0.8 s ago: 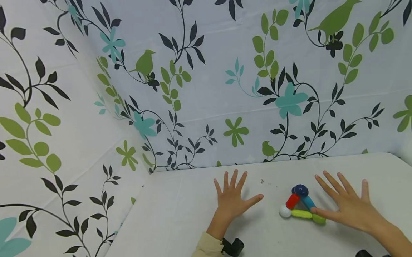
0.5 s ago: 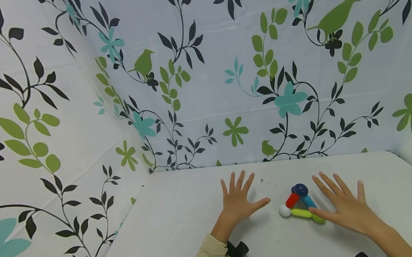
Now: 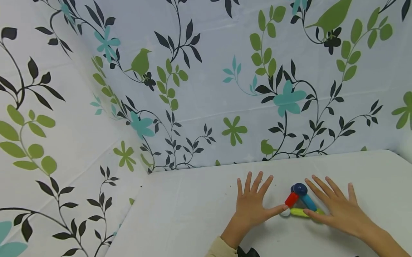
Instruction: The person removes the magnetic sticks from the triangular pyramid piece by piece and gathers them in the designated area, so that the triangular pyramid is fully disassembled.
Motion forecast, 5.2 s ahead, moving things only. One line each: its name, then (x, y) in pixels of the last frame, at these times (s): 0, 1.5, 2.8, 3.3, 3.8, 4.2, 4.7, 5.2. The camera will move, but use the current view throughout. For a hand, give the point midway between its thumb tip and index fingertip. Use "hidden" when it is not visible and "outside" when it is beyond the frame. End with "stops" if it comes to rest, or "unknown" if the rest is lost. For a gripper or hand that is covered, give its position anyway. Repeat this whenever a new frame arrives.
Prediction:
magnetic stick-and-ball pyramid frame: (301, 203) (301, 204) (300, 204) (299, 203) (305, 203) (310, 202) (311, 203) (315, 206)
dark blue magnetic ball: (301, 189) (300, 190) (290, 185) (284, 183) (278, 184) (277, 185) (276, 187) (278, 192)
left hand: (275, 190) (296, 189) (287, 184) (281, 182) (276, 182) (275, 184) (274, 186) (276, 190)
right hand: (301, 193) (300, 196) (302, 194) (305, 192) (314, 187) (319, 186) (322, 187) (326, 191)

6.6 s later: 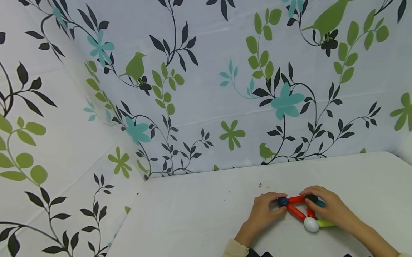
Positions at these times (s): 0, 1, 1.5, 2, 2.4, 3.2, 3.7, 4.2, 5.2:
magnetic stick-and-ball pyramid frame: (318, 213) (329, 217) (328, 217) (329, 218) (330, 217) (329, 211) (329, 211) (329, 212) (320, 211)
right hand: (299, 198) (285, 199) (284, 199) (285, 199) (286, 198) (284, 209) (281, 210) (282, 210) (301, 223)

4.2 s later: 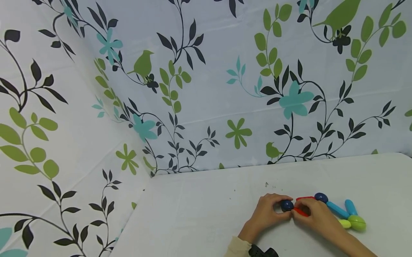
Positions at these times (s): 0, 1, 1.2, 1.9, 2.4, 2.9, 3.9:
magnetic stick-and-ball pyramid frame: (337, 213) (329, 213) stops
dark blue magnetic ball: (287, 206) (284, 198) (281, 194) (269, 180) stops
left hand: (288, 205) (284, 198) (281, 193) (268, 179) (265, 179) (264, 178) (280, 196)
right hand: (289, 210) (308, 224) (311, 223) stops

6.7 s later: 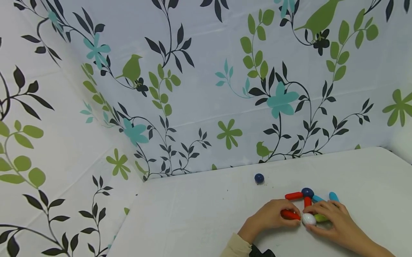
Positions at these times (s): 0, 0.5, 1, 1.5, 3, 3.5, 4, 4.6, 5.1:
red magnetic stick: (291, 215) (277, 211) (264, 203) (252, 195) (246, 183) stops
left hand: (295, 218) (282, 214) (268, 205) (255, 196) (245, 182) (243, 183) (243, 184) (254, 188) (268, 197)
right hand: (300, 218) (300, 219) (300, 218) (300, 218) (301, 218) (300, 218) (300, 218) (305, 210) (312, 209)

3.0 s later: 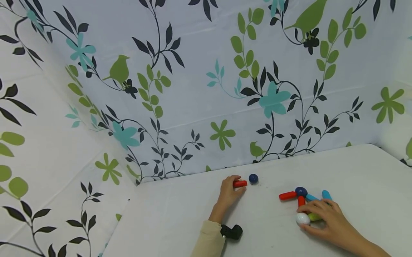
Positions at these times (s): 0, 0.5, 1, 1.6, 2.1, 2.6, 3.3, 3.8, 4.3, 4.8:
magnetic stick-and-ball pyramid frame: (310, 207) (310, 207) (310, 207) (309, 211) (309, 212) (309, 225) (309, 237) stops
red magnetic stick: (288, 196) (288, 196) (288, 196) (287, 197) (286, 198) (283, 212) (283, 220) (282, 218) stops
left hand: (239, 183) (237, 184) (237, 185) (248, 189) (262, 198) (273, 203) (286, 218) stops
right hand: (295, 218) (294, 218) (294, 218) (298, 210) (305, 209) (302, 214) (293, 217) stops

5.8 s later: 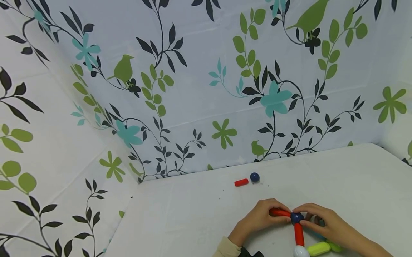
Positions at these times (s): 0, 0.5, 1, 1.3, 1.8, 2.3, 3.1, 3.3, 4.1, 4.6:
red magnetic stick: (281, 213) (276, 212) (260, 203) (251, 197) (244, 193) (243, 191) stops
left hand: (286, 215) (281, 214) (264, 203) (255, 196) (247, 190) (241, 191) (239, 190) (239, 190) (254, 192) (271, 206)
right hand: (293, 217) (293, 217) (292, 217) (292, 217) (293, 217) (293, 217) (300, 224) (298, 223) (295, 222) (294, 221)

